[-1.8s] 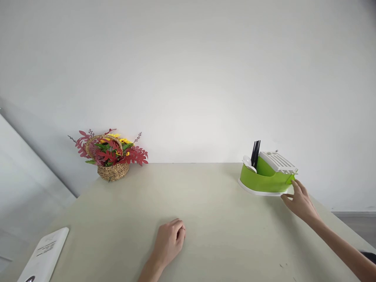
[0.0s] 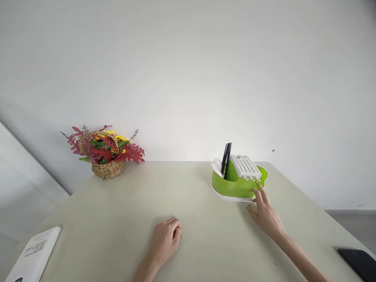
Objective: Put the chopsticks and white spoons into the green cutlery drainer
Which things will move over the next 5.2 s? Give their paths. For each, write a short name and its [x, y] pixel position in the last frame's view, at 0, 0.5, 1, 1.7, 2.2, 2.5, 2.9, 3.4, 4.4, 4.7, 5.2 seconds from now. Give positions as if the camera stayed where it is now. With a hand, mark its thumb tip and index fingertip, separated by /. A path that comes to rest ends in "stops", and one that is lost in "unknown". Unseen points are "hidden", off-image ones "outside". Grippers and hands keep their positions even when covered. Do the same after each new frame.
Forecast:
green cutlery drainer: [239, 183] [215, 194] [210, 197] stops
bundle of black chopsticks: [226, 161] [226, 161] [226, 161] [193, 176] [191, 168] [160, 146] [119, 228] [113, 241] [109, 239] stops
white spoons: [217, 167] [217, 167] [217, 167] [217, 167] [217, 167] [217, 167] [217, 167] [217, 167] [217, 167] [188, 174] [183, 176]
left hand: [175, 228]/[179, 238] [176, 228]/[180, 237] [174, 226]/[177, 235] [199, 154]/[191, 151] [186, 135]/[191, 147] [124, 115]/[128, 125] [143, 178]/[131, 186] [136, 198]/[135, 200] [196, 180]/[190, 166] [196, 174]/[191, 173] [192, 174]/[187, 176]
right hand: [250, 203]/[248, 189] [226, 223]/[224, 201] [223, 223]/[220, 203] [225, 224]/[220, 201] [225, 223]/[221, 200] [225, 223]/[220, 202] [224, 225]/[220, 205] stops

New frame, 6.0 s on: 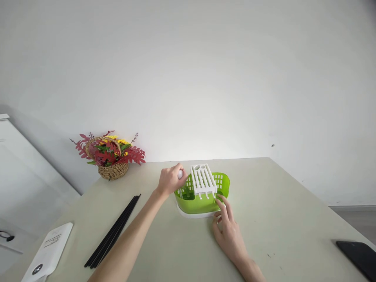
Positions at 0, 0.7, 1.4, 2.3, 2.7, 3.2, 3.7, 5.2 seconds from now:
white spoons: [180, 177] [181, 170] [149, 169] [136, 223] [141, 223] [141, 228] [141, 229] [141, 223]
left hand: [183, 171]/[181, 176] [181, 156]/[175, 162] [148, 150]/[142, 157] [146, 198]/[140, 202] [151, 196]/[144, 202] [154, 199]/[152, 204] [154, 201]/[153, 205] [216, 193]/[211, 174]

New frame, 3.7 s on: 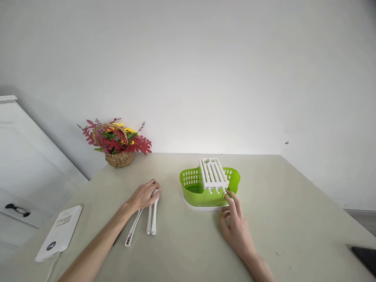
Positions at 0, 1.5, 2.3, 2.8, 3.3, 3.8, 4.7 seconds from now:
green cutlery drainer: [210, 186] [212, 186] [162, 166] [156, 164] stops
left hand: [159, 190]/[158, 193] [229, 186]/[223, 167] [161, 156]/[165, 148] [194, 187]/[199, 177] [229, 210]/[236, 214] stops
right hand: [225, 214]/[222, 198] [224, 214]/[222, 196] [224, 213]/[224, 199] [223, 214]/[218, 208] [221, 220]/[214, 220] stops

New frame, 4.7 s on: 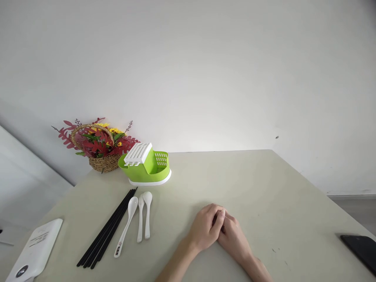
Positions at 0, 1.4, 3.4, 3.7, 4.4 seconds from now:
bundle of black chopsticks: [108, 229] [108, 229] [110, 219] [131, 223] [184, 232]
left hand: [223, 212]/[229, 216] [223, 212]/[229, 216] [99, 240]/[102, 236] unknown
right hand: [217, 223]/[211, 226] [217, 224]/[210, 225] [213, 221]/[209, 225] [213, 220]/[209, 224] [220, 214]/[217, 215]

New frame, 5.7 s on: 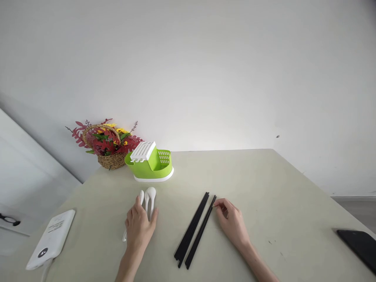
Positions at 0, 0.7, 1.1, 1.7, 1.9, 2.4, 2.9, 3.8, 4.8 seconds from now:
green cutlery drainer: [150, 164] [150, 164] [150, 164] [150, 164] [150, 164] [150, 164] [151, 163] [218, 163] [218, 165]
white spoons: [146, 203] [147, 202] [204, 208] [232, 222] [233, 223] [231, 233] stops
left hand: [153, 207]/[138, 197] [148, 206]/[146, 214] [200, 220]/[201, 227] [224, 233]/[225, 229] [224, 234]/[224, 229] [212, 205]/[201, 188] [150, 154]/[146, 147] [231, 161]/[228, 149] [183, 189]/[182, 196]
right hand: [219, 207]/[215, 209] [218, 207]/[214, 209] [233, 200]/[231, 197] [257, 213]/[255, 211] [258, 215]/[254, 213] [257, 214]/[254, 213] [261, 215]/[258, 213] stops

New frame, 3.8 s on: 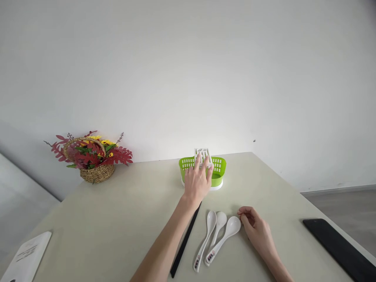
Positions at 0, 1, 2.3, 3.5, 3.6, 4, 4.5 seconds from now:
pair of black chopsticks: hidden hidden hidden hidden hidden [177, 232] [169, 208]
left hand: [212, 168]/[209, 157] [171, 199]/[170, 206] [172, 202]/[172, 206] [178, 209]/[175, 209] [181, 215]/[176, 210] [183, 220]/[177, 212] [174, 206]/[174, 207]

